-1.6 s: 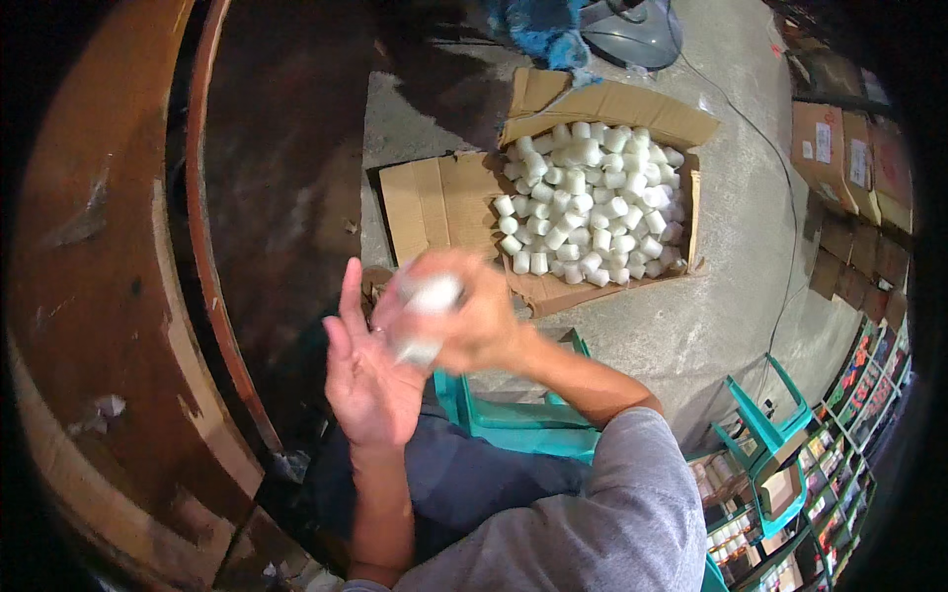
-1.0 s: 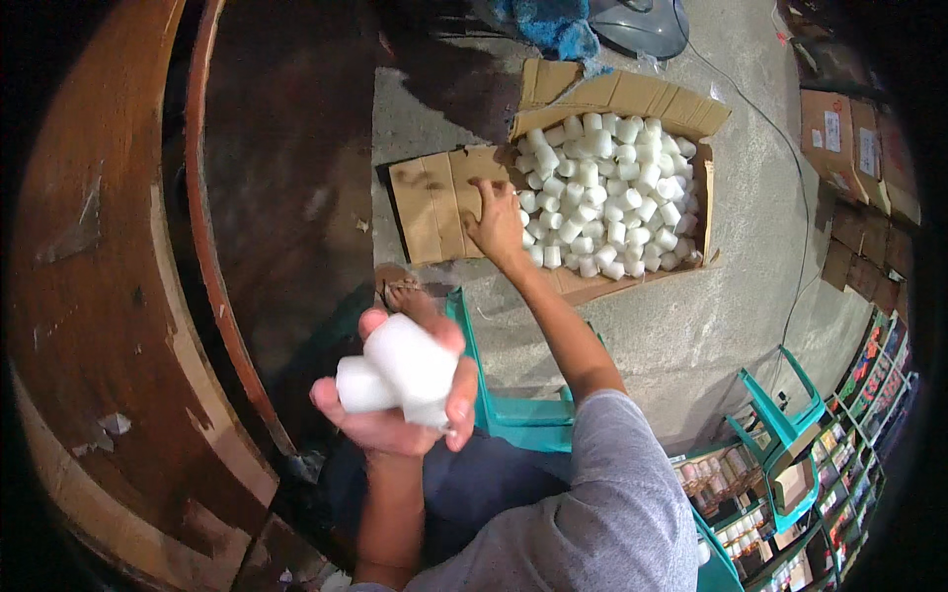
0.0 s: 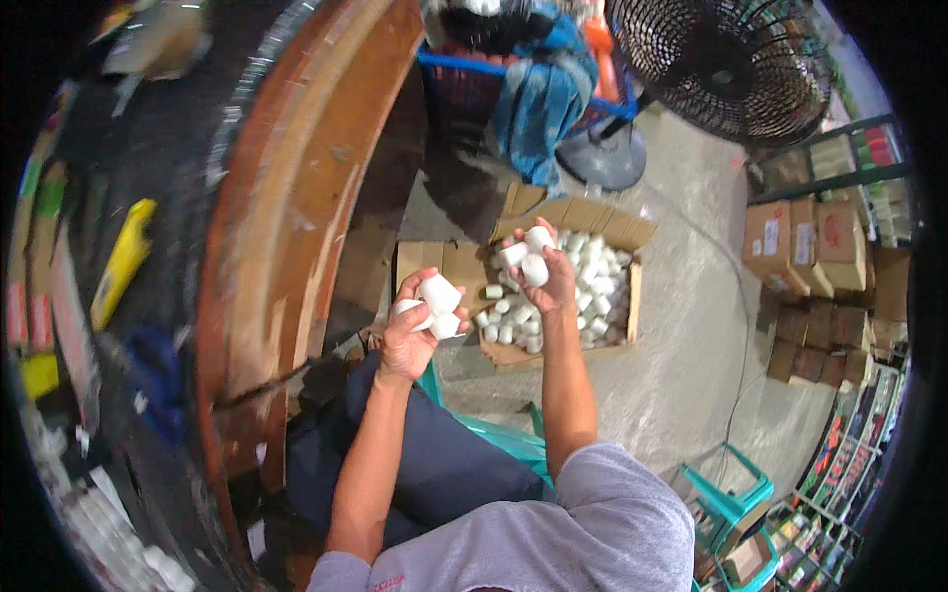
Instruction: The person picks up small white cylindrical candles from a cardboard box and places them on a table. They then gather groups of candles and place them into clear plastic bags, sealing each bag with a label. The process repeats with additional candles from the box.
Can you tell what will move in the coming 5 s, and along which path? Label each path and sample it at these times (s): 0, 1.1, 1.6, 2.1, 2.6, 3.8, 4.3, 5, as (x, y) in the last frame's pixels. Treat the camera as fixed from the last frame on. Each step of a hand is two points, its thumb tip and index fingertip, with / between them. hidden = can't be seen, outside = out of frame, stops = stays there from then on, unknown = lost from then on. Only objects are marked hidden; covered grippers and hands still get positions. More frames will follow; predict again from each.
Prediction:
bunch of white candles: (431, 308) (198, 585) (200, 582) (187, 590) outside outside hidden hidden
bunch of white candles: (529, 255) outside outside outside outside hidden hidden hidden
bunch of white candles: hidden hidden hidden hidden hidden hidden (492, 303) (492, 272)
left hand: (421, 309)/(430, 267) (212, 589)/(191, 582) (212, 587)/(199, 585) (184, 584)/(182, 588) outside/(200, 591) outside (488, 277)/(487, 277) (464, 310)/(461, 310)
right hand: (547, 249)/(538, 219) (153, 521)/(131, 514) (182, 544)/(149, 531) (189, 559)/(165, 545) (186, 561)/(152, 536) (341, 339)/(331, 332) (513, 310)/(510, 302) (492, 309)/(478, 290)

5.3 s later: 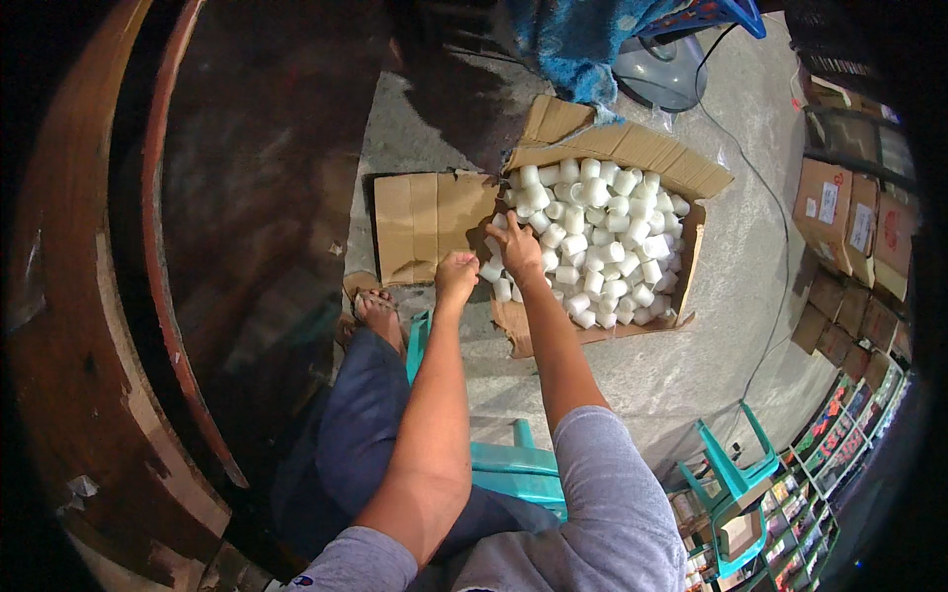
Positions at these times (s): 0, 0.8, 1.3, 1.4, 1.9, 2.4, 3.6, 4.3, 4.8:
bunch of white candles: (502, 232) (470, 193) (426, 185) (433, 180) (439, 186) (487, 187) outside outside outside
bunch of white candles: hidden hidden (502, 235) (510, 234) (514, 239) (535, 255) (181, 587) outside (151, 574)
left hand: (477, 254)/(471, 256) (426, 175)/(457, 131) (385, 176)/(407, 147) (390, 171)/(413, 142) (402, 176)/(424, 150) (452, 156)/(482, 143) outside (184, 585)/(168, 572) outside
right hand: (505, 246)/(488, 226) (580, 238)/(593, 177) (476, 256)/(462, 233) (481, 252)/(466, 232) (480, 246)/(468, 216) (512, 273)/(535, 241) outside/(169, 575) unknown

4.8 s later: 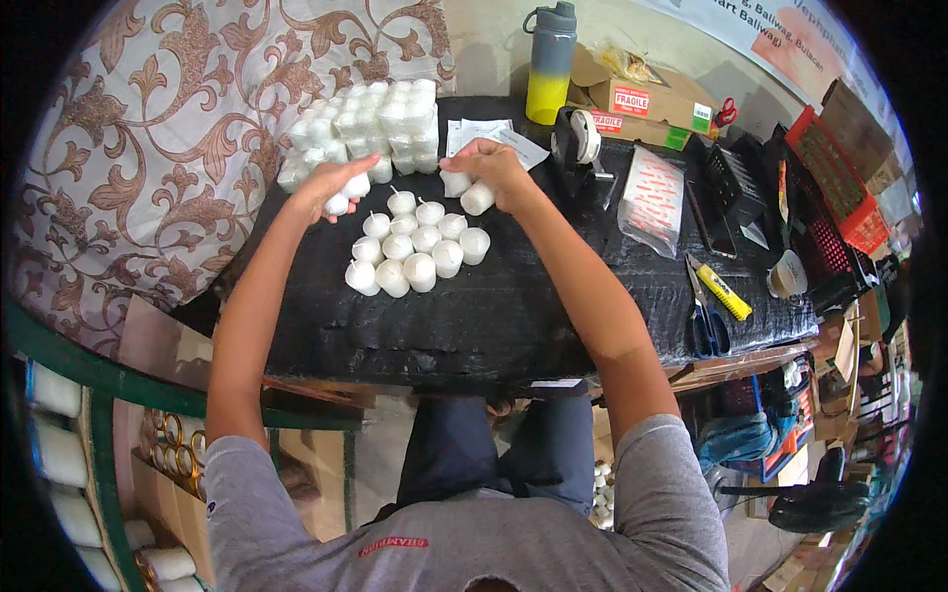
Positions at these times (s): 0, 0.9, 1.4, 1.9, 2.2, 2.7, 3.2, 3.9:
bunch of white candles: (348, 192) (367, 200) (339, 218) (357, 221) (356, 225) (356, 225) (356, 225) hidden
bunch of white candles: (467, 189) (470, 190) (478, 197) (469, 176) (447, 192) (450, 148) (399, 161) hidden
left hand: (381, 157)/(359, 189) (374, 209)/(381, 190) (364, 192)/(358, 189) (363, 236)/(366, 216) (397, 159)/(395, 152) (392, 180)/(399, 184) (374, 182)/(376, 177) (643, 369)/(651, 345)
right hand: (442, 164)/(458, 162) (415, 192)/(421, 185) (441, 183)/(437, 177) (442, 170)/(442, 142) (402, 172)/(394, 144) (452, 131)/(440, 134) (411, 177)/(406, 152) (625, 348)/(640, 352)

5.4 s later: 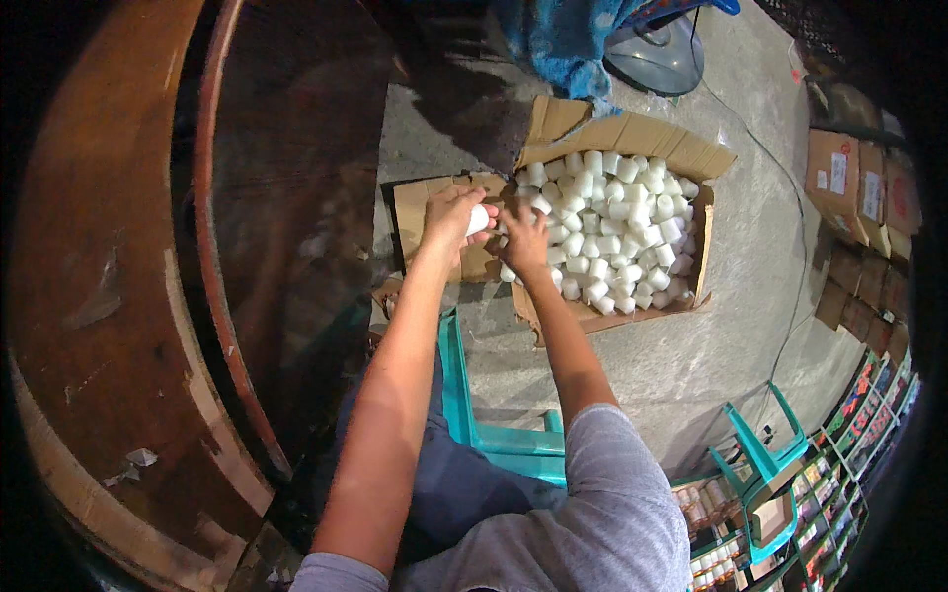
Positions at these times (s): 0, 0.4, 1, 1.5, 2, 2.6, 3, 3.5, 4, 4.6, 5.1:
small white candle: (476, 221) (488, 235) (491, 239) (505, 228) outside outside outside outside outside outside outside
bunch of white candles: hidden (526, 219) (518, 227) (545, 216) outside outside outside outside outside outside outside
small white candle: hidden hidden hidden hidden hidden outside outside (209, 591) hidden hidden hidden
left hand: (484, 190)/(484, 192) (495, 209)/(492, 212) (495, 217)/(492, 218) (510, 190)/(520, 203) outside outside outside outside outside outside outside/(234, 591)
right hand: (501, 243)/(508, 212) (505, 245)/(495, 225) (509, 247)/(492, 235) (534, 216)/(540, 197) outside outside outside outside outside outside outside

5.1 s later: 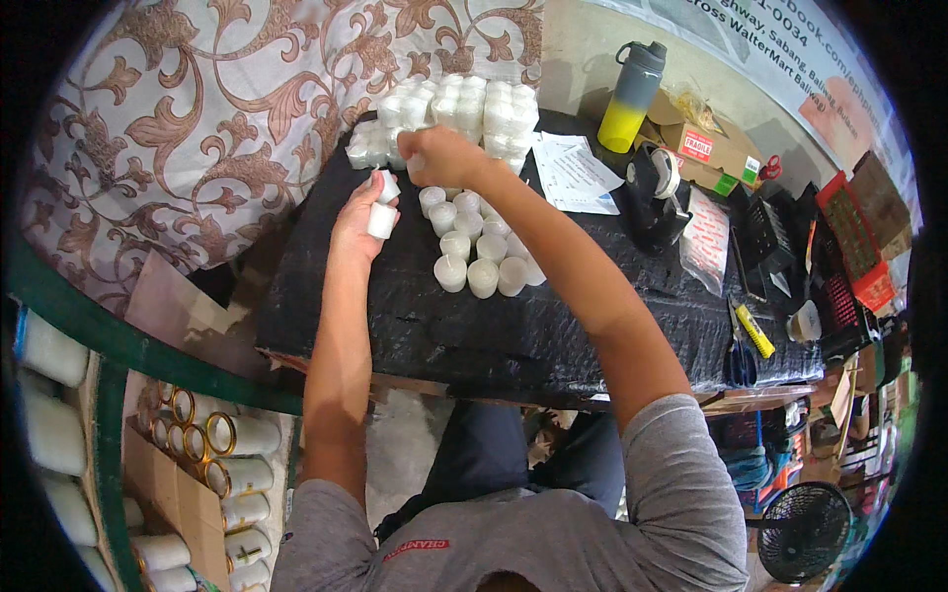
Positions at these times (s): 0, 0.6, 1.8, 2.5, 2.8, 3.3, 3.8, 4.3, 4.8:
small white candle: (381, 221) (359, 218) hidden hidden hidden hidden hidden hidden hidden
bunch of white candles: (387, 186) (417, 202) hidden hidden hidden hidden hidden hidden hidden
bunch of white candles: hidden hidden hidden hidden hidden hidden (634, 470) (716, 467) (731, 457)
left hand: (378, 169)/(386, 174) (332, 194)/(350, 196) (691, 477)/(691, 473) (691, 468)/(689, 466) (704, 469)/(702, 468) (708, 466)/(705, 467) (701, 457)/(696, 453) (716, 431)/(717, 458) (742, 429)/(744, 448)
right hand: (416, 177)/(407, 161) (488, 197)/(480, 185) (609, 519)/(611, 518) (609, 473)/(621, 470) (595, 475)/(601, 466) (588, 464)/(597, 457) (629, 469)/(639, 468) (716, 465)/(737, 463) (592, 486)/(598, 479)

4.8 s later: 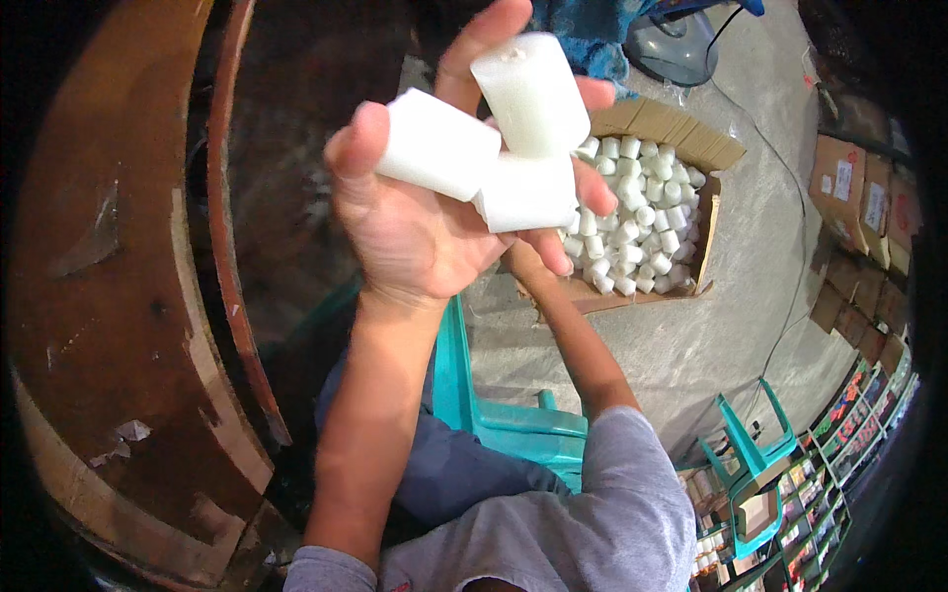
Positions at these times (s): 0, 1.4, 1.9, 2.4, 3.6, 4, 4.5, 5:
bunch of white candles: (496, 145) (461, 131) (468, 120) (455, 434) outside (264, 589) (249, 582) (255, 582)
bunch of white candles: hidden hidden hidden (637, 290) (182, 559) (170, 558) (186, 560) (182, 531)
left hand: (312, 118)/(504, 3) (275, 102)/outside (269, 92)/outside (366, 484)/(467, 277) outside (259, 587)/(246, 584) (247, 579)/(242, 579) (261, 579)/(247, 575)
right hand: (510, 239)/(501, 222) (471, 218)/(471, 200) (478, 217)/(482, 194) (642, 340)/(663, 228) (190, 572)/(175, 548) (175, 566)/(165, 551) (192, 561)/(180, 560) (182, 541)/(175, 532)

